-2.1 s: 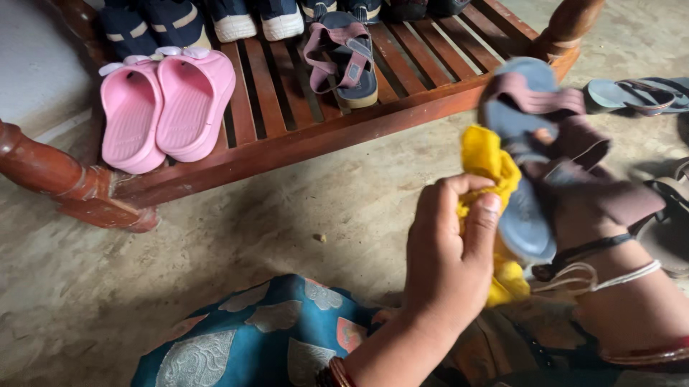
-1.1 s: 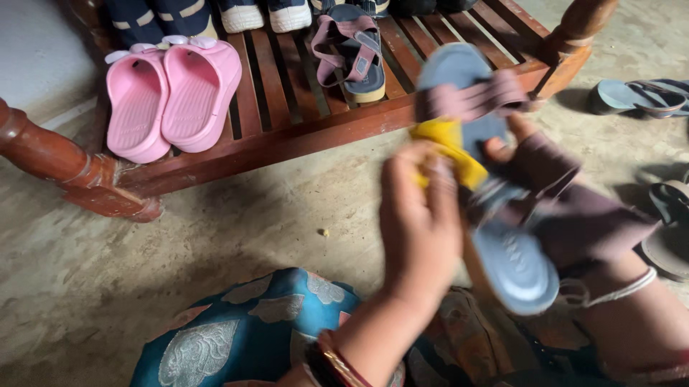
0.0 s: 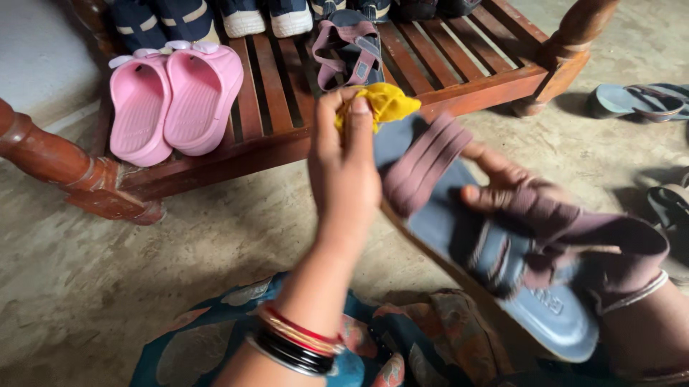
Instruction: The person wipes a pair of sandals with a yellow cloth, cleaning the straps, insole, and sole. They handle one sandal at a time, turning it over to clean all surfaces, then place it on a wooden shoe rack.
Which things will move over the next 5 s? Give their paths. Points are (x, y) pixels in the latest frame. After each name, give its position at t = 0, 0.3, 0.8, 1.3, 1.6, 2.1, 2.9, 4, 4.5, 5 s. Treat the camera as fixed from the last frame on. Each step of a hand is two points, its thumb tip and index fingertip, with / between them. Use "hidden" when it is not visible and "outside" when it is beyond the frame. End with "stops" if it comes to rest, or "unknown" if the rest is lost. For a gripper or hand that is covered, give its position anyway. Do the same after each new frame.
blue sandal with mauve straps: (479, 231) (489, 239) (471, 194) (533, 163) (513, 132) (450, 62) (411, 82) (458, 93) (446, 85) (436, 98)
yellow cloth: (379, 105) (381, 144) (429, 181) (474, 216) (500, 236) (471, 145) (446, 164) (519, 132) (486, 161) (429, 203)
left hand: (365, 101)/(369, 98) (373, 101)/(390, 106) (400, 152)/(456, 159) (509, 191)/(513, 176) (472, 202)/(459, 134) (438, 139)/(416, 94) (372, 121)/(392, 107) (436, 147)/(427, 112) (426, 134)/(445, 112) (426, 163)/(415, 118)
right hand: (462, 189)/(442, 140) (484, 214)/(448, 166) (473, 162)/(463, 145) (510, 135)/(499, 129) (549, 109)/(531, 119) (454, 160)/(465, 109) (421, 216)/(410, 180) (460, 158)/(482, 99) (456, 183)/(495, 123) (468, 212)/(442, 172)

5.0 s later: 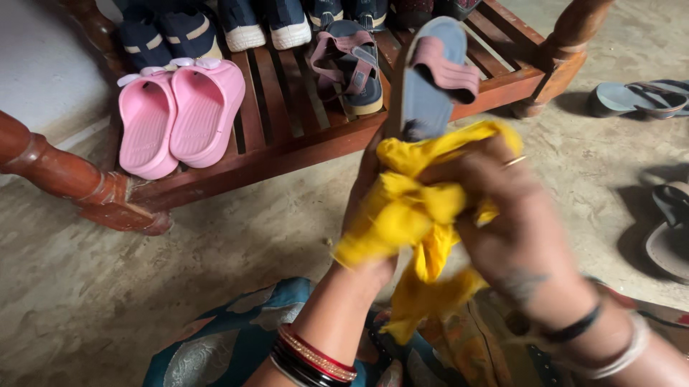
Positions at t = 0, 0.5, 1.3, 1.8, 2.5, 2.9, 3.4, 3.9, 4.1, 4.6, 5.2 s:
blue sandal with mauve straps: (428, 108) (449, 92) (425, 146) (424, 160) (431, 156) (461, 113) hidden hidden hidden outside (485, 217)
yellow cloth: (425, 210) (436, 154) (450, 242) (452, 229) (464, 130) (540, 150) hidden hidden hidden (627, 232) (489, 137)
left hand: (420, 171)/(410, 127) (395, 142)/(420, 127) (389, 149)/(403, 145) (392, 158)/(405, 157) (405, 158)/(420, 147) (381, 150)/(415, 133) unknown
right hand: (464, 218)/(436, 179) (451, 190)/(452, 152) (455, 250)/(449, 212) (468, 214)/(481, 189) (467, 166)/(479, 135) (563, 125)/(542, 110) unknown

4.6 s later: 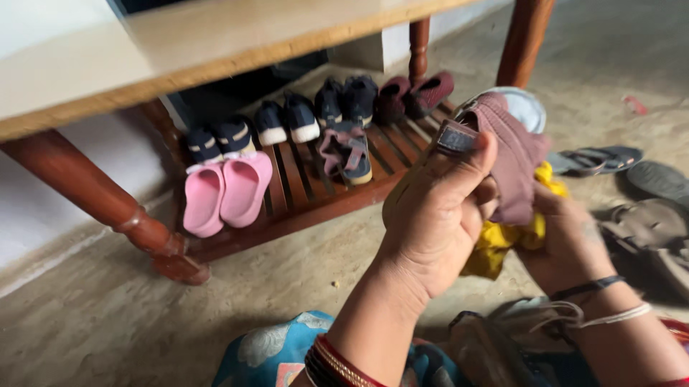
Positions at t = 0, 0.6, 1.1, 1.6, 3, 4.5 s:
blue sandal with mauve straps: (495, 151) (432, 231) (385, 205) (378, 208) (397, 213) (391, 205)
yellow cloth: (511, 231) (424, 182) (448, 201) (430, 228) (454, 240) (465, 219)
left hand: (481, 136)/(488, 134) (405, 194)/(430, 191) (375, 190)/(400, 177) (374, 189)/(402, 192) (341, 193)/(406, 177) (418, 215)/(420, 193)
right hand: (534, 179)/(513, 168) (415, 210)/(416, 169) (455, 213)/(451, 179) (450, 231)/(433, 201) (471, 245)/(442, 223) (460, 232)/(444, 187)

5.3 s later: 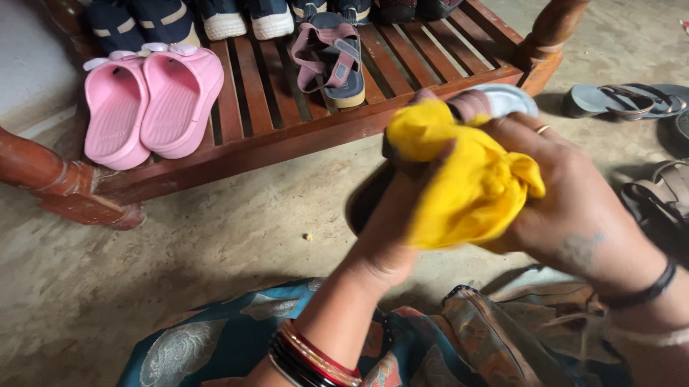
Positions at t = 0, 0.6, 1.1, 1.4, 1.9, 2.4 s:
blue sandal with mauve straps: (436, 151) (415, 155) (405, 179) (413, 189) (435, 190) (402, 168)
yellow cloth: (465, 177) (510, 187) (521, 203) (532, 180) (526, 185) (493, 198)
left hand: (449, 147)/(461, 124) (441, 142)/(474, 132) (400, 136)/(423, 145) (403, 143)/(421, 165) (444, 183)/(444, 205) (423, 152)/(436, 152)
right hand: (482, 215)/(488, 132) (508, 174)/(491, 150) (514, 183)/(482, 184) (539, 162)/(504, 157) (539, 183)/(523, 160) (503, 173)/(488, 133)

